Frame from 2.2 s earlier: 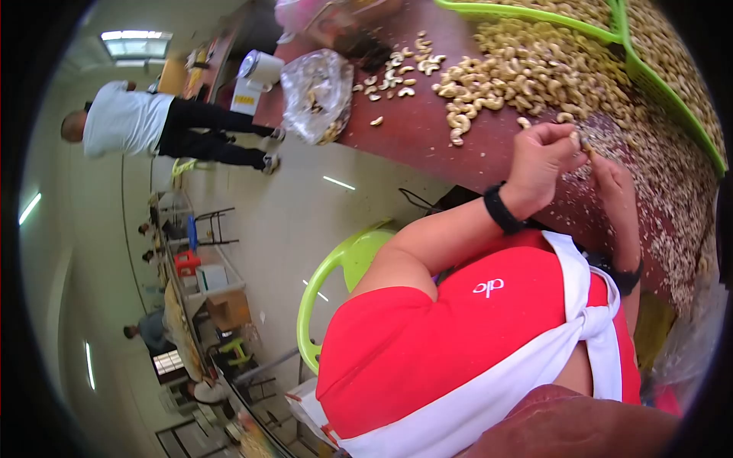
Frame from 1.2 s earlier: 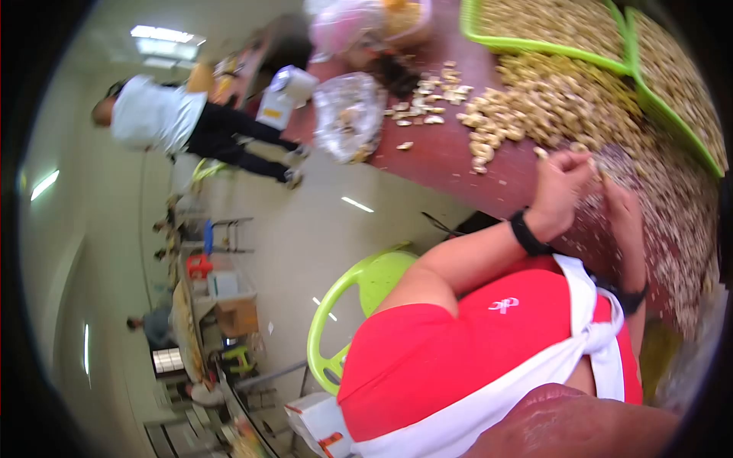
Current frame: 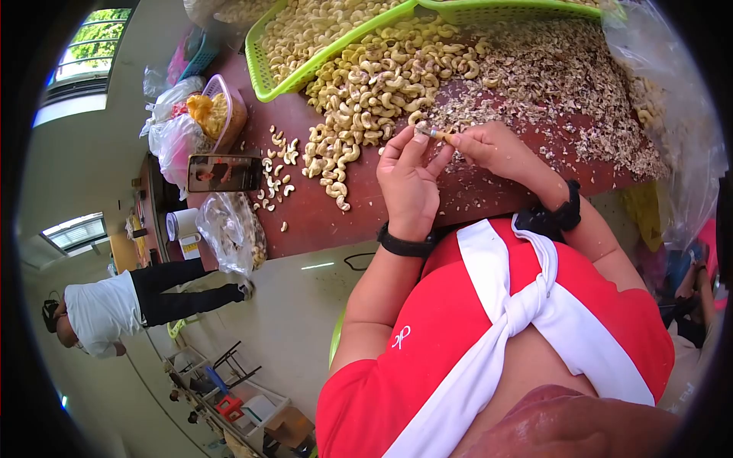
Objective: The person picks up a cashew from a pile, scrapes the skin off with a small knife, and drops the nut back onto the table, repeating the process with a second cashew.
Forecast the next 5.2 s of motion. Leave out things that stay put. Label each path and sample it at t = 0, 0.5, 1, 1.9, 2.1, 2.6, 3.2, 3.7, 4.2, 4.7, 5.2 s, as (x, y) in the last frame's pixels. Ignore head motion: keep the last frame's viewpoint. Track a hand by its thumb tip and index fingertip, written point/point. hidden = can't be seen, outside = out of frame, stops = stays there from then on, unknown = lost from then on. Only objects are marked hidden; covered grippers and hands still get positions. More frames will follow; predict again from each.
small wooden-handled knife: (442, 136) (439, 135) (445, 135) (443, 138) (442, 138) (445, 137) (443, 138) (441, 137) (448, 135) (454, 130) (454, 128)
cashew nut: (421, 128) (421, 137) (423, 137) (426, 141) (425, 140) (431, 141) (426, 140) (425, 139) (435, 139) (428, 130) (423, 131)
right hand: (452, 140)/(469, 162) (452, 141)/(464, 159) (458, 138)/(476, 163) (457, 142)/(471, 163) (455, 143)/(470, 162) (456, 139)/(468, 161) (454, 142)/(469, 161) (455, 142)/(467, 161) (459, 138)/(472, 158) (467, 134)/(485, 159) (469, 133)/(487, 157)

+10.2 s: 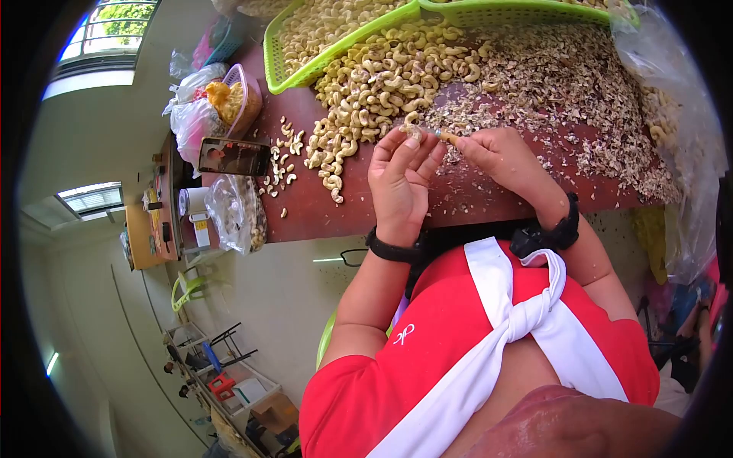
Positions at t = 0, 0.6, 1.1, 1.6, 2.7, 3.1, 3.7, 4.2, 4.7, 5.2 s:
small wooden-handled knife: (444, 136) (441, 142) (442, 147) (443, 159) (438, 165) (441, 166) (443, 168) (443, 158) (439, 156) (430, 159)
cashew nut: (411, 131) (412, 125) (412, 130) (418, 147) (413, 151) (417, 155) (420, 160) (419, 148) (416, 145) (404, 147)
left hand: (414, 142)/(405, 129) (413, 140)/(410, 122) (405, 143)/(408, 128) (411, 160)/(413, 135) (417, 174)/(413, 134) (418, 175)/(419, 142) (415, 171)/(420, 154) (419, 161)/(422, 151) (412, 157)/(418, 144) (407, 161)/(409, 154)
right hand: (459, 144)/(476, 160) (456, 146)/(479, 165) (455, 151)/(480, 176) (454, 161)/(479, 183) (450, 169)/(478, 190) (454, 167)/(478, 183) (454, 171)/(475, 185) (457, 163)/(480, 178) (454, 162)/(475, 177) (445, 165)/(468, 178)

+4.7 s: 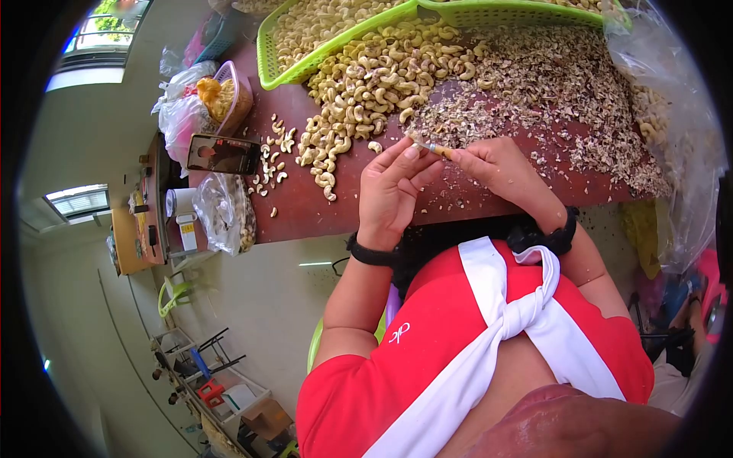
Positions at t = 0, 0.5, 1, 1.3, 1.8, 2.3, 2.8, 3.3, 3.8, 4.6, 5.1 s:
cashew nut: (415, 139) (403, 141) (408, 151) (406, 145) (405, 140) (405, 149) (408, 140) (409, 157) (410, 148) (406, 152) (404, 150)
left hand: (411, 150)/(416, 138) (406, 154)/(408, 147) (402, 155)/(402, 151) (404, 152)/(401, 146) (401, 147)/(401, 142) (402, 155)/(403, 155) (402, 149)/(403, 137) (397, 155)/(404, 151) stops

